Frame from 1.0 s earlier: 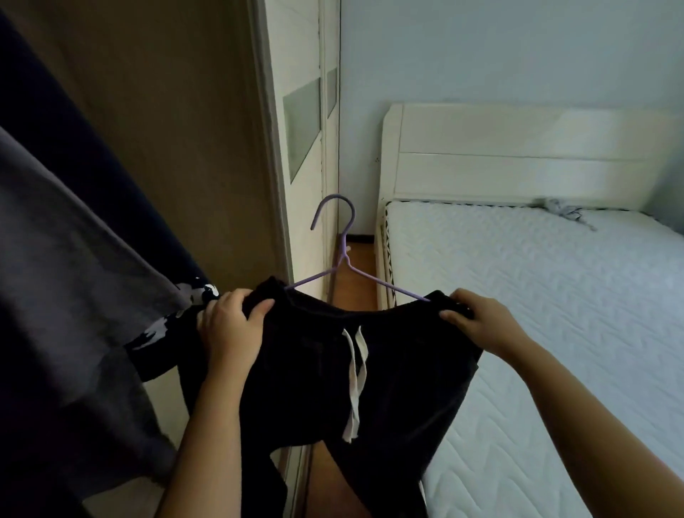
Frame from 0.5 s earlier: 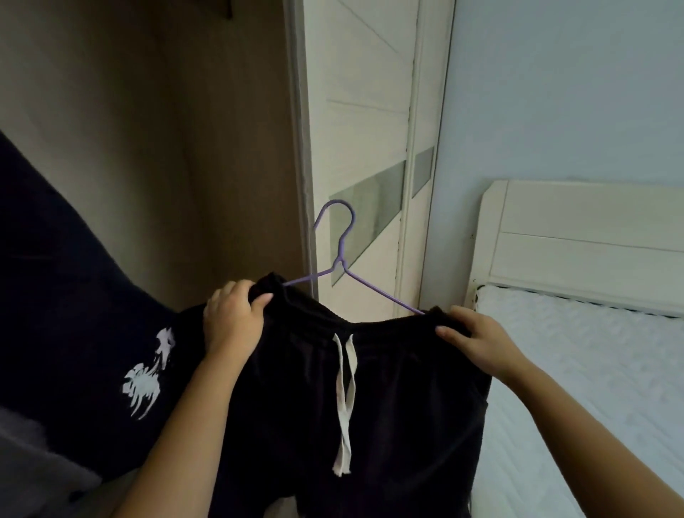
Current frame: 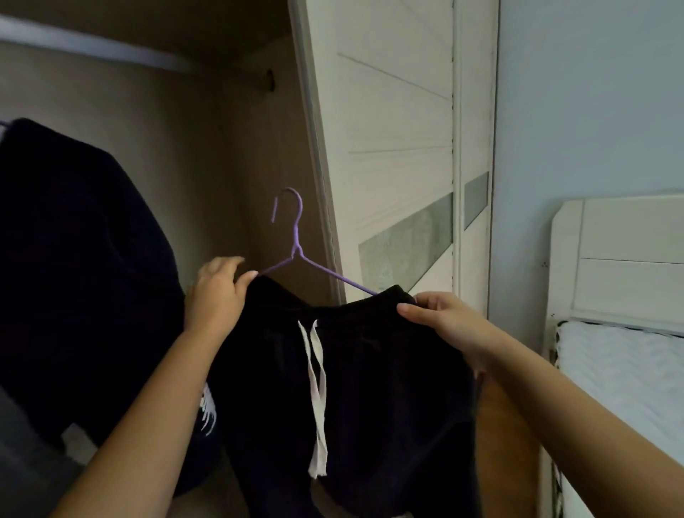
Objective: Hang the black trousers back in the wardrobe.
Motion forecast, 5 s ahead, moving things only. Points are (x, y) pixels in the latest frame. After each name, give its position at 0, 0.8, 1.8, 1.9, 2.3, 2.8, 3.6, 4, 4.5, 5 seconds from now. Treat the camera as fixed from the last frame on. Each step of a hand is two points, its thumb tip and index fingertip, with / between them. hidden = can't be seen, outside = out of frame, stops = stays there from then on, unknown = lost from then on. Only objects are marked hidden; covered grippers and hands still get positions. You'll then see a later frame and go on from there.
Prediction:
black drawstring trousers on purple hanger: (342, 406) (186, 295) (96, 241) (97, 244) (120, 263) (127, 267) (143, 323) (93, 337) (139, 318) (168, 277)
navy shorts with white print: (91, 294) (90, 305) outside outside outside outside outside outside outside (24, 312)
left hand: (249, 269)/(237, 256) (137, 185)/(108, 203) outside outside outside outside outside (39, 336)/(2, 269) (94, 369)/(62, 309) (111, 357)/(78, 303)
right hand: (393, 308)/(395, 325) (264, 179)/(272, 211) (68, 98)/(86, 124) (75, 107)/(88, 132) (133, 144)/(140, 164) (116, 141)/(136, 160) (225, 218)/(230, 228) (247, 354)/(249, 343) (273, 385)/(274, 380) (231, 350)/(225, 350)

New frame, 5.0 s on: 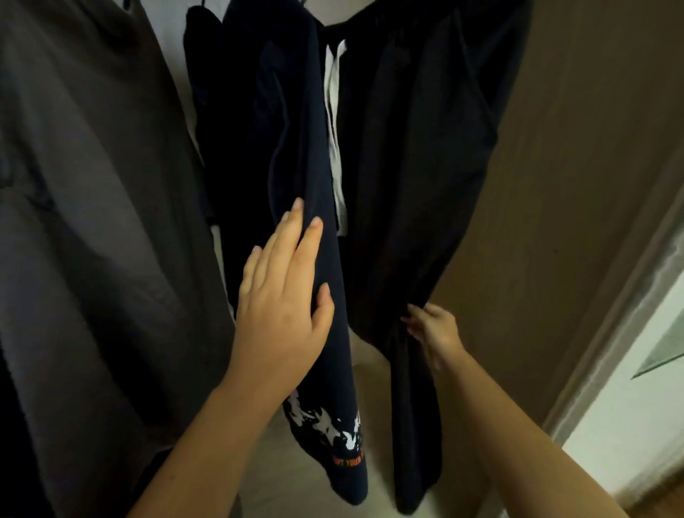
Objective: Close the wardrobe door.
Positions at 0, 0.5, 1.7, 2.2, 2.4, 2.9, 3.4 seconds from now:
black drawstring trousers on purple hanger: (408, 214) (428, 235) (428, 235) hidden hidden hidden hidden
navy shorts with white print: (278, 214) (283, 244) (283, 244) (283, 244) hidden hidden hidden
white sliding wardrobe door: (652, 374) (652, 374) outside outside hidden outside outside
left hand: (323, 282)/(314, 213) (404, 332)/(419, 294) (298, 432)/(317, 400) outside outside unknown
right hand: (410, 308)/(403, 303) (467, 383)/(465, 371) (510, 388)/(571, 400) (314, 482)/(398, 489) outside/(278, 513) outside outside

